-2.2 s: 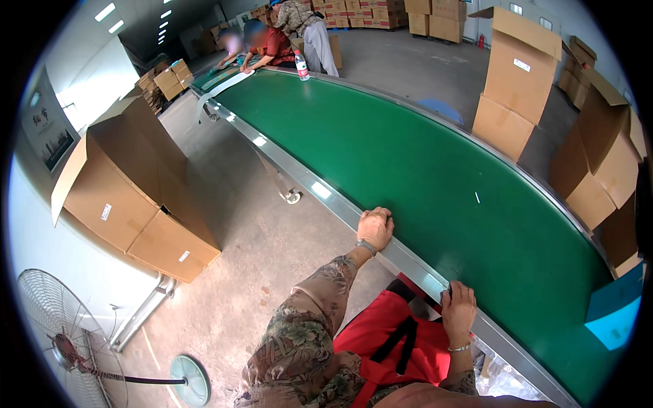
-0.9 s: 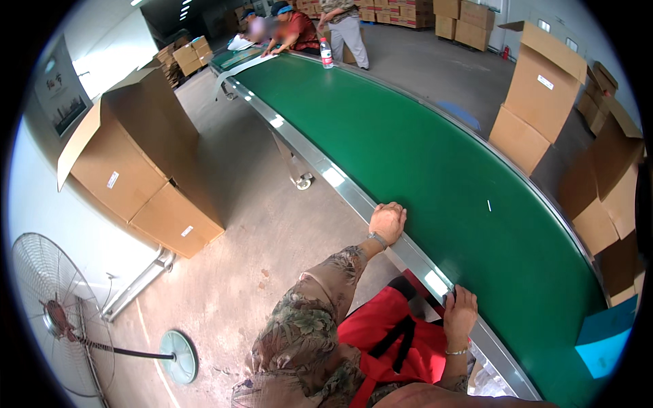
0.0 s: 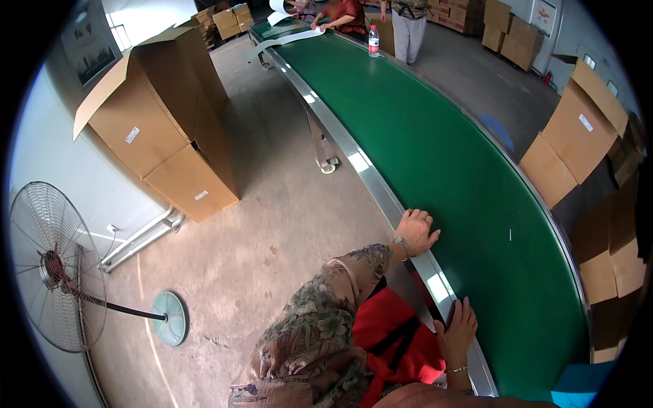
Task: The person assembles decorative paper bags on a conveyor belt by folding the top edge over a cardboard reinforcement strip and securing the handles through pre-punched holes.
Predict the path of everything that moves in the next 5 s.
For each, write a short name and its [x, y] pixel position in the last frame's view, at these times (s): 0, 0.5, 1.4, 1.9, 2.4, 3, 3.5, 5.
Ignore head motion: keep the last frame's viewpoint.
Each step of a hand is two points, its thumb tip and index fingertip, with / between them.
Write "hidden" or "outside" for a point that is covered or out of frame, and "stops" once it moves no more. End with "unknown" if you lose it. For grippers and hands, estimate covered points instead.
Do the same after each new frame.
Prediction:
left hand: [437, 231]/[427, 223] [435, 231]/[427, 225] [424, 242]/[421, 237] [414, 249]/[421, 227] [399, 252]/[408, 232] [417, 255]/[424, 235] [261, 325]/[263, 326] [237, 334]/[246, 335]
right hand: [439, 321]/[460, 303] [438, 326]/[458, 304] [429, 332]/[451, 309] [427, 348]/[438, 323] [422, 352]/[428, 330] [430, 355]/[435, 337] [442, 348]/[447, 332] [419, 262]/[421, 256]

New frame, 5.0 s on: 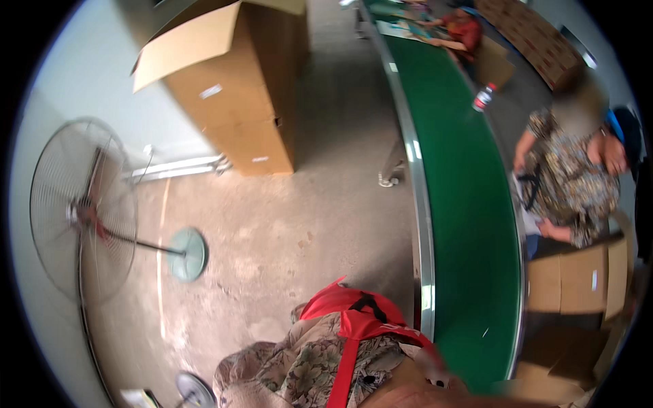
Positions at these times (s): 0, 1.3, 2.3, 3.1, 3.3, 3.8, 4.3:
left hand: [285, 315]/[288, 315] [266, 251]/[271, 255] [287, 144]/[291, 151] [302, 99]/[306, 104] [298, 88]/[302, 91] [302, 51]/[304, 55] [301, 47]/[303, 50]
right hand: [426, 320]/[429, 316] [419, 248]/[420, 250] [397, 119]/[400, 114] [373, 52]/[374, 55] [364, 42]/[366, 44] [354, 29]/[354, 31] [368, 18]/[370, 19]

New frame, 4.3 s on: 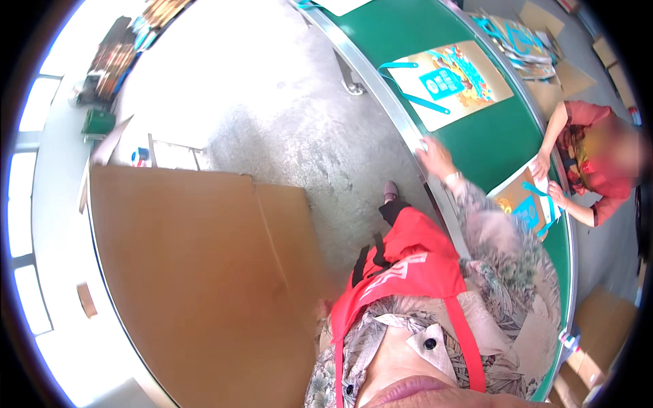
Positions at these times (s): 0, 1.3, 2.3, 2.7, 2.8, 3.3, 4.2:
gold and teal paper bag with white inside: [447, 85] [455, 22] [443, 80] [429, 107] [426, 108] [413, 116] [404, 121]
left hand: [318, 295]/[326, 295] [293, 72]/[297, 78] [362, 70]/[361, 76] [372, 88]/[375, 86] [373, 89]/[376, 87] [372, 91]/[376, 86] [377, 97]/[370, 93]
right hand: [417, 150]/[421, 141] outside [395, 130]/[406, 123] [415, 158]/[422, 145] [409, 150]/[415, 137] [400, 130]/[402, 122] [401, 126]/[405, 126]

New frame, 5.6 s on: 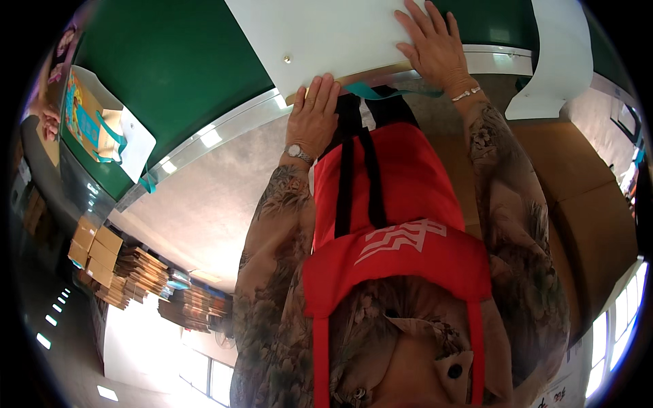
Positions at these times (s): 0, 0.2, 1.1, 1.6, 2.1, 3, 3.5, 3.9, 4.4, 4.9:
gold and teal paper bag with white inside: [332, 36] [331, 25] [341, 32] [338, 28] [328, 28] [337, 31] [333, 32] [327, 17] [332, 13] outside
left hand: [335, 116]/[334, 82] [332, 112]/[332, 80] [324, 98]/[331, 80] [327, 103]/[331, 83] [289, 84]/[285, 91] [303, 73]/[289, 94] [349, 95]/[322, 60] [344, 95]/[319, 61] [347, 96]/[323, 60] [342, 93]/[325, 57]
right hand: [401, 47]/[403, 15] [400, 40]/[395, 12] [377, 100]/[370, 71] [385, 89]/[377, 71] [375, 65]/[380, 58] [366, 54]/[376, 42] [362, 51]/[366, 26] [341, 64]/[336, 32] [379, 43]/[389, 8] [373, 86]/[364, 48]

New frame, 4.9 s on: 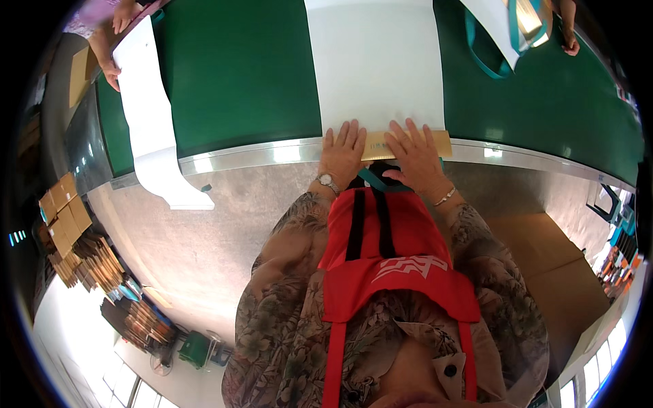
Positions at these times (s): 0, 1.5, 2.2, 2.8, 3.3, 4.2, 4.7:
gold and teal paper bag with white inside: [377, 71] [391, 76] [371, 90] [369, 74] [370, 56] [366, 44] [375, 48]
left hand: [365, 160]/[363, 128] [342, 124]/[334, 128] [339, 114]/[332, 122] [337, 117]/[320, 126] [367, 121]/[345, 92] [331, 85]/[321, 84] [372, 106]/[368, 93]

